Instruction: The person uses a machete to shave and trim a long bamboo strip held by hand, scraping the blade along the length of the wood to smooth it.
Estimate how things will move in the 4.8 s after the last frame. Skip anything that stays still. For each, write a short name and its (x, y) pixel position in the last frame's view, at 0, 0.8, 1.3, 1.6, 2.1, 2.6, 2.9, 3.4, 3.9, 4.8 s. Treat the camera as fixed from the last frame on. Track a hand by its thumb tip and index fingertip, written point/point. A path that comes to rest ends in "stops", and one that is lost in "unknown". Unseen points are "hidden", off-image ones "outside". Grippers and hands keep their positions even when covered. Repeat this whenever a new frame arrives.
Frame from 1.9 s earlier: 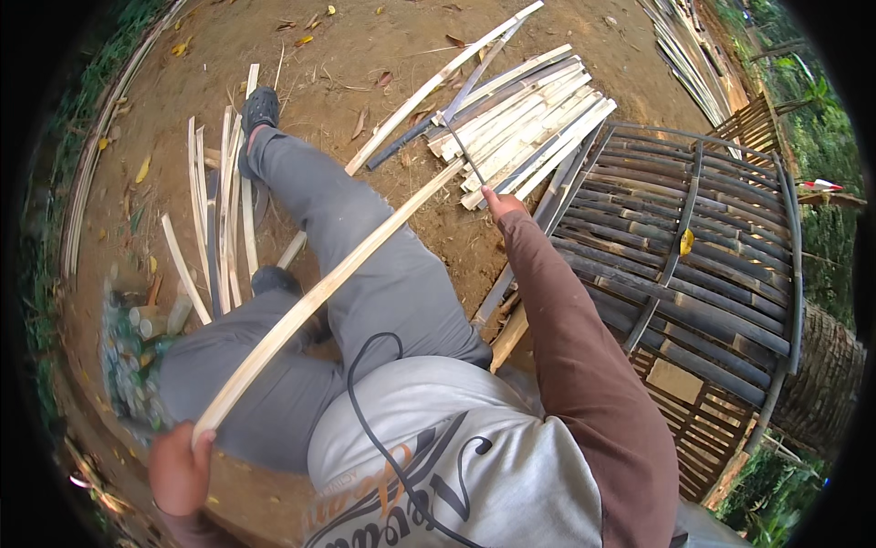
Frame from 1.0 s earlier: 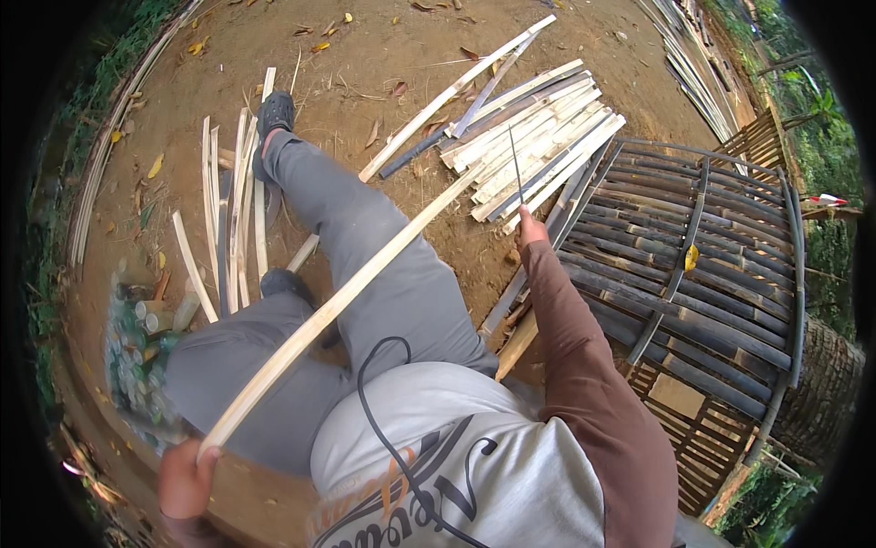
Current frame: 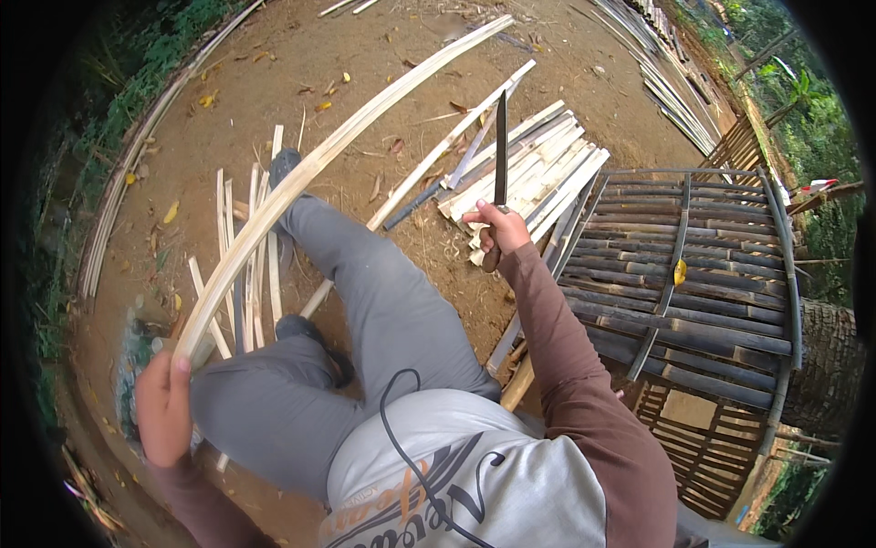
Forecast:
long pale bamboo strip: (312, 164) outside hidden hidden (353, 265) (382, 319) (385, 314) (385, 316) (448, 126) outside
dark machete with wooden handle: (501, 175) outside hidden hidden (438, 216) (447, 254) (441, 263) (455, 259) (546, 139) outside
left hand: (185, 359)/(185, 381) (312, 174)/(323, 190) (326, 122)/(343, 138) (298, 140)/(308, 155) (237, 420)/(231, 430) (246, 459)/(237, 467) (246, 461)/(238, 466) (252, 456)/(242, 461) (264, 321)/(258, 332) (154, 261)/(40, 204)
right hand: (479, 205)/(475, 222) outside outside unknown

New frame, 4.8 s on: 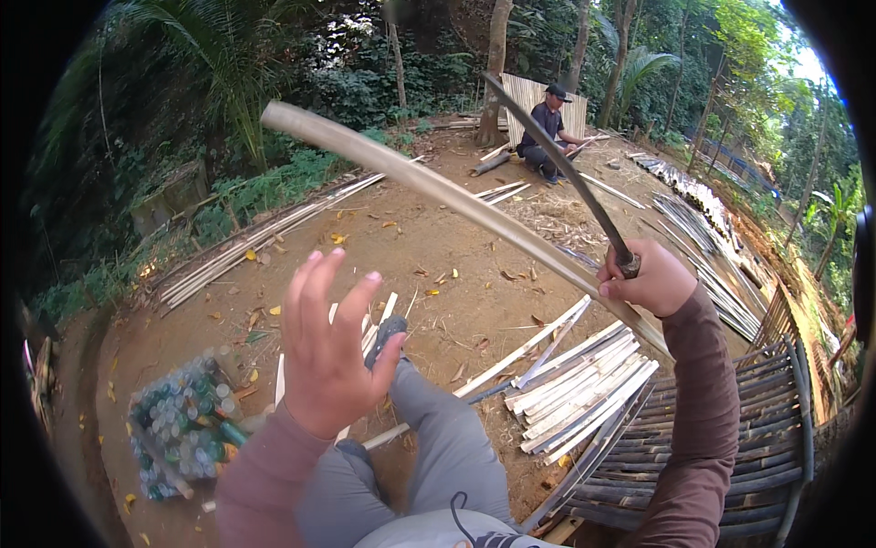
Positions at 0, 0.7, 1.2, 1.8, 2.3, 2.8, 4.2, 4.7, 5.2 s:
long pale bamboo strip: (486, 215) (492, 424) (499, 450) (490, 443) (497, 439) (503, 438) (491, 432) (498, 433) (497, 423)
dark machete with wooden handle: (582, 185) (493, 391) (467, 460) (491, 452) (500, 444) (518, 437) (476, 442) (502, 435) (498, 427)
left hand: (391, 334)/(367, 269) (395, 476)/(386, 491) (430, 484)/(419, 499) (408, 487)/(401, 500) (404, 485)/(395, 499) (403, 490)/(394, 505) (403, 484)/(395, 498) stops
right hand: (603, 288)/(621, 281) (519, 415)/(536, 410) (485, 481)/(502, 486) (502, 470)/(511, 476) (514, 461)/(517, 471) (523, 455)/(525, 466) (489, 457)/(497, 464) (510, 453)/(514, 463) (506, 449)/(509, 458)

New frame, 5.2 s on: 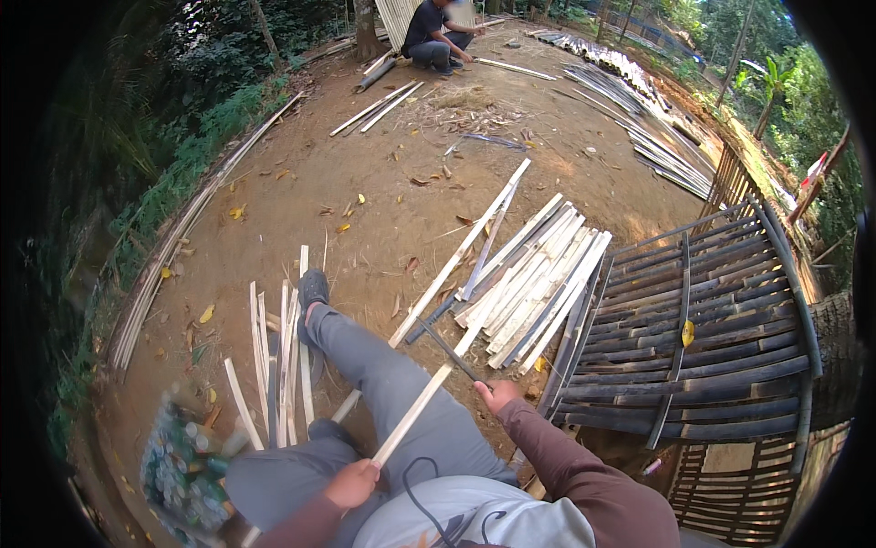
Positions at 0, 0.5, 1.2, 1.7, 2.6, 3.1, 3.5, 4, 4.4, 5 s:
long pale bamboo strip: (452, 363) (453, 365) (456, 363) (457, 362) (452, 382) (457, 377) (461, 378) (454, 383) (462, 385) (465, 385)
dark machete with wooden handle: (458, 360) (469, 346) (486, 339) (482, 342) (451, 369) (518, 317) (484, 354) (540, 319) (447, 404) (521, 335)
left hand: (376, 462)/(377, 479) (381, 459)/(378, 478) (373, 463)/(372, 480) (372, 464)/(371, 481) (371, 470)/(369, 488) (348, 482)/(346, 500) (344, 483)/(342, 504) (335, 478)/(329, 481) (364, 475)/(349, 476) (372, 473)/(354, 473)
right hand: (474, 384)/(483, 389) (481, 369)/(491, 378) (498, 371)/(506, 379) (494, 366)/(503, 373) (478, 385)/(487, 388) (523, 342)/(526, 358) (499, 379)/(508, 389) (546, 347)/(537, 372) (470, 421)/(484, 424) (528, 366)/(529, 385)

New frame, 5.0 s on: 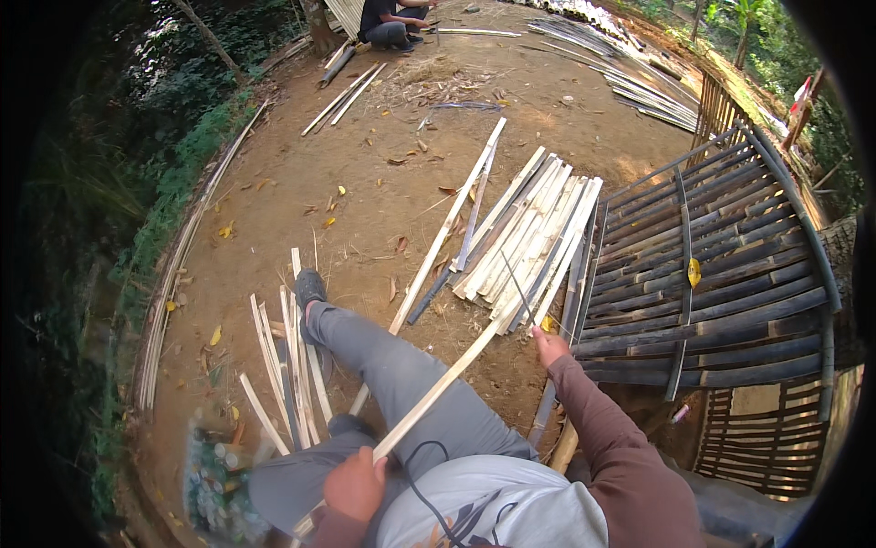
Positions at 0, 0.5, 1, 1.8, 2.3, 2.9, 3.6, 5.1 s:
long pale bamboo strip: (465, 359) (466, 356) (471, 359) (451, 375) (479, 370) (451, 380) (432, 384) (444, 382)
dark machete with wooden handle: (521, 297) (464, 358) (475, 362) (457, 353) (545, 305) (491, 342) (472, 340) (490, 325)
left hand: (385, 462)/(368, 464) (390, 459)/(375, 462) (390, 459)/(374, 460) (390, 463)/(377, 467) (374, 471)/(361, 472) (341, 490)/(327, 490) (323, 512)/(312, 513) (334, 501)/(314, 506)
right hand: (533, 329)/(539, 348) (488, 379)/(507, 382) (499, 378)/(512, 376) (487, 366)/(501, 372) (533, 330)/(550, 342) (509, 364)/(524, 372) (498, 365)/(509, 375) (510, 350)/(517, 363)

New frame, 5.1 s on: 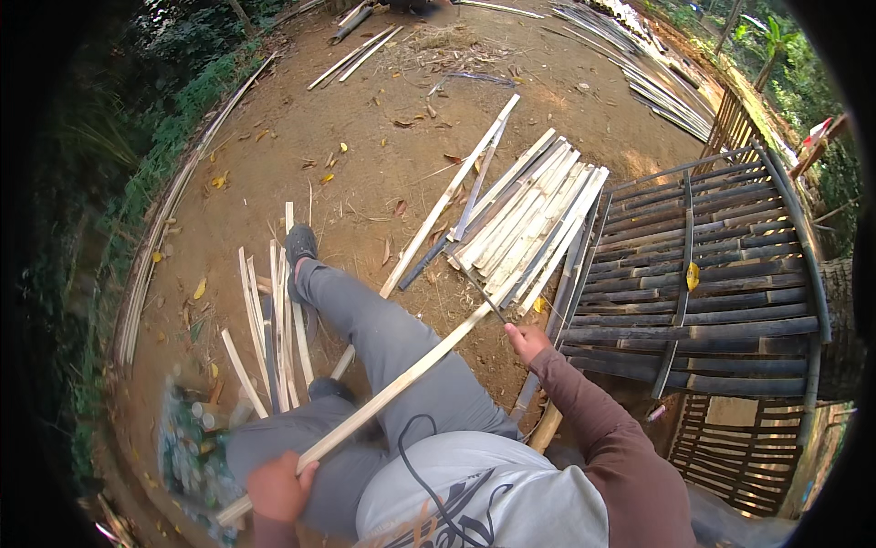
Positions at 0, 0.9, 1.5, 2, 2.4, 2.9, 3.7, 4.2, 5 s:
long pale bamboo strip: (438, 352) (438, 350) (440, 352) (434, 356) (433, 346) (436, 342) (437, 345) (425, 355) (435, 330)
dark machete with wooden handle: (487, 299) (518, 286) (499, 282) (464, 318) (483, 291) (513, 277) (537, 285) (477, 311) (496, 280)
left hand: (315, 469)/(294, 474) (322, 464)/(301, 467) (323, 467)/(306, 469) (316, 467)/(301, 470) (325, 471)/(309, 474) (302, 478)/(285, 481) (288, 475)/(277, 475) (291, 465)/(272, 468) (295, 461)/(278, 465)
right hand: (506, 327)/(510, 340) (525, 318)/(520, 342) (510, 313)/(520, 326) (483, 342)/(494, 363) (507, 308)/(522, 317) (519, 307)/(518, 329) (542, 308)/(549, 326) (502, 328)/(513, 341) (515, 303)/(527, 323)

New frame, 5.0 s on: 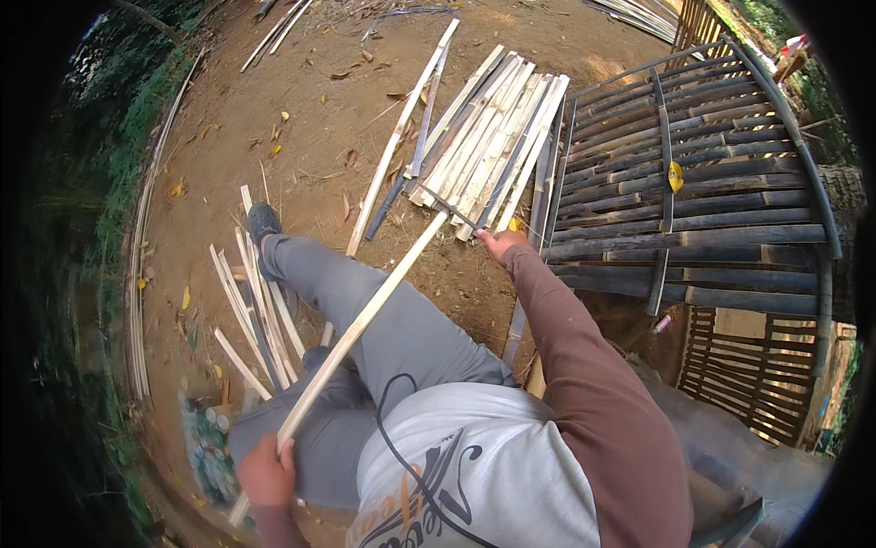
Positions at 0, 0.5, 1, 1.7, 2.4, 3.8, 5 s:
long pale bamboo strip: (393, 279) (389, 284) (377, 317) (393, 299) (400, 289) (383, 301) (391, 300)
dark machete with wooden handle: (456, 212) (458, 221) (496, 194) (449, 237) (489, 211) (442, 271) (535, 215)
left hand: (288, 447)/(274, 455) (284, 460)/(272, 466) (298, 453)/(287, 459) (333, 406)/(321, 411) (331, 403)/(320, 408) (318, 410)/(311, 416) (304, 424)/(299, 428)
right hand: (479, 232)/(499, 251) (476, 246)/(495, 261) (508, 219)/(508, 249) (469, 271)/(483, 276) (495, 243)/(505, 257) (467, 284)/(486, 285) (537, 224)/(535, 246)

